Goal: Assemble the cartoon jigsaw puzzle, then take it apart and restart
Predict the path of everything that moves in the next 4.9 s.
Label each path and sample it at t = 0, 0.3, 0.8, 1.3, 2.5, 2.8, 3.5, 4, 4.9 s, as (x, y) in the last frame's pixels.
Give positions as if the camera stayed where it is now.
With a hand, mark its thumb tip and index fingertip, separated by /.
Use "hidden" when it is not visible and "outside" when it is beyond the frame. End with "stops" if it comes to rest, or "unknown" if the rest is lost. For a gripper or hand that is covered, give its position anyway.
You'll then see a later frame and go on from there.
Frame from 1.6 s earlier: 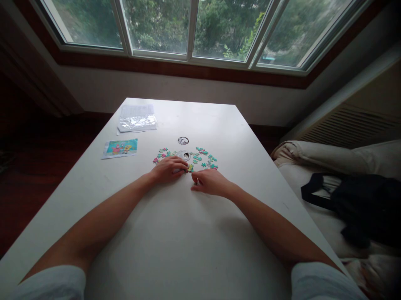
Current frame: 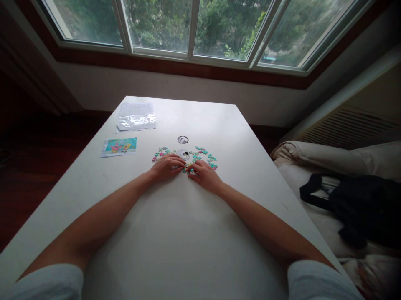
dark jigsaw piece: (189, 173) (189, 174) (189, 175) (189, 176) (192, 181) stops
left hand: (183, 168)/(187, 169) (183, 168)/(187, 169) (182, 168)/(187, 169) (183, 170)/(187, 171) (177, 160)/(175, 149) (181, 163)/(177, 150) (181, 163)/(178, 150) (170, 149)/(173, 148) (170, 149)/(172, 147)
right hand: (189, 175)/(188, 172) (189, 176)/(188, 174) (192, 173)/(190, 175) (201, 160)/(200, 162) (208, 155)/(206, 152) (207, 155)/(206, 151) (211, 152)/(211, 151) (203, 160)/(203, 149) (202, 157)/(202, 146)

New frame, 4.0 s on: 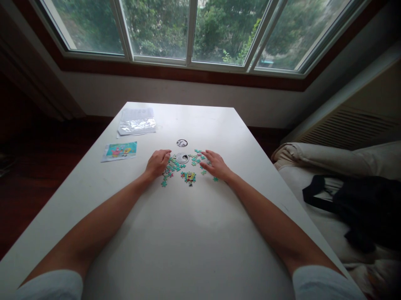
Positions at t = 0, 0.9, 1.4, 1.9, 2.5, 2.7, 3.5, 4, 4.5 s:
left hand: (169, 154)/(172, 152) (169, 154)/(171, 151) (169, 180)/(169, 154) (168, 162)/(170, 154) (164, 158)/(171, 154) (163, 158)/(169, 157) (159, 162)/(165, 164) (158, 173)/(162, 170) (161, 171)/(163, 167)

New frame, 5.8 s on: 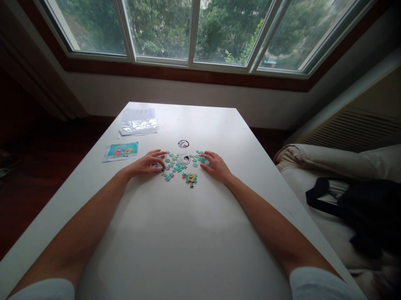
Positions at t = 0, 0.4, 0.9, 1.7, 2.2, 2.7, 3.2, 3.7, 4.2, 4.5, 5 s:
assembled cartoon puzzle section: (190, 178) (190, 178) (190, 178) (196, 172) stops
dark jigsaw piece: (191, 186) (191, 186) (191, 186) (194, 178) stops
teal and dark jigsaw piece: (162, 167) (161, 166) (164, 164) (176, 169) (183, 173) (185, 168) (190, 169) (193, 173) hidden hidden hidden
left hand: (161, 171)/(164, 169) (161, 171)/(162, 169) (165, 165)/(165, 165) (179, 172)/(187, 170) (182, 172)/(185, 173) (187, 168)/(182, 166) (189, 171)/(186, 170) (186, 174)/(190, 174) (189, 182)/(196, 178) stops
right hand: (202, 165)/(200, 155) (202, 165)/(200, 156) (201, 166)/(198, 156) (195, 175)/(193, 170) (197, 171)/(195, 167) (193, 169)/(193, 170) (191, 169)/(192, 171) (196, 169)/(197, 171) (196, 173)/(197, 173) stops

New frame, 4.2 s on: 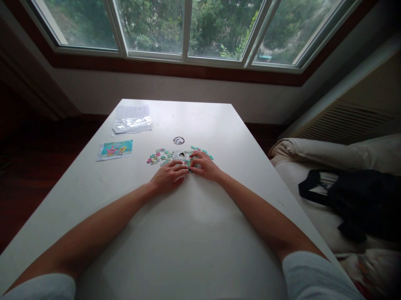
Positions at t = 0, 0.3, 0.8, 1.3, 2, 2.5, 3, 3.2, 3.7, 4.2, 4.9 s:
left hand: (183, 177)/(190, 174) (185, 180)/(191, 174) (184, 180)/(190, 175) (185, 181)/(191, 177) (183, 180)/(192, 175) (182, 180)/(192, 175) (185, 182)/(193, 172) (185, 182)/(192, 173) (186, 184)/(194, 173) (177, 168)/(179, 157) (170, 164)/(172, 153)
right hand: (191, 168)/(192, 169) (190, 168)/(192, 167) (192, 168)/(191, 167) (191, 171)/(191, 168) (192, 170)/(191, 167) (192, 170)/(191, 167) (193, 169)/(191, 167) (193, 166)/(191, 167) (194, 163)/(192, 165) (197, 159)/(194, 160) (212, 149)/(209, 149)

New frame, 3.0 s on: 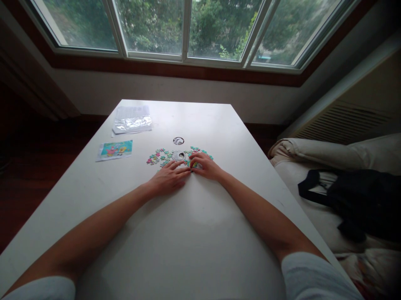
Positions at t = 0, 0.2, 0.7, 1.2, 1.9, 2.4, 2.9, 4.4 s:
left hand: (185, 182)/(192, 173) (184, 183)/(192, 173) (186, 184)/(193, 173) (177, 168)/(178, 157) (170, 164)/(171, 154) (161, 158)/(163, 152) (161, 159)/(163, 153) (159, 165)/(160, 164)
right hand: (192, 169)/(191, 167) (193, 166)/(191, 167) (193, 163)/(192, 165) (197, 160)/(194, 161) (211, 149)/(208, 150) (209, 153)/(206, 152) (207, 155)/(204, 153) (209, 154)/(207, 155)

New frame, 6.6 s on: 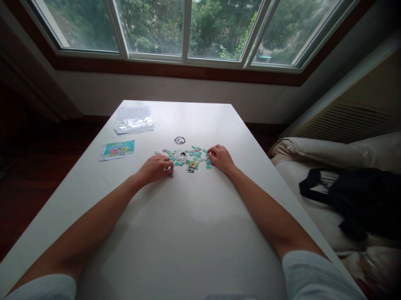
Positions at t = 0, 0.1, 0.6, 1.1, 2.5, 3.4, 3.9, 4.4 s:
pink and teal jigsaw piece: (171, 172) (174, 170) (176, 170) (177, 170) (187, 167) stops
left hand: (171, 170)/(172, 171) (171, 170)/(174, 172) (175, 172)/(175, 171) (176, 173)/(178, 171) (186, 168)/(186, 168) (187, 169)/(187, 170) (186, 173)/(190, 172) (179, 167)/(184, 163)
right hand: (210, 154)/(208, 154) (210, 154)/(208, 154) (196, 162)/(196, 160) (190, 173)/(191, 163) (191, 176)/(191, 165) (190, 176)/(191, 165) (191, 175)/(192, 165) (192, 173)/(193, 163)

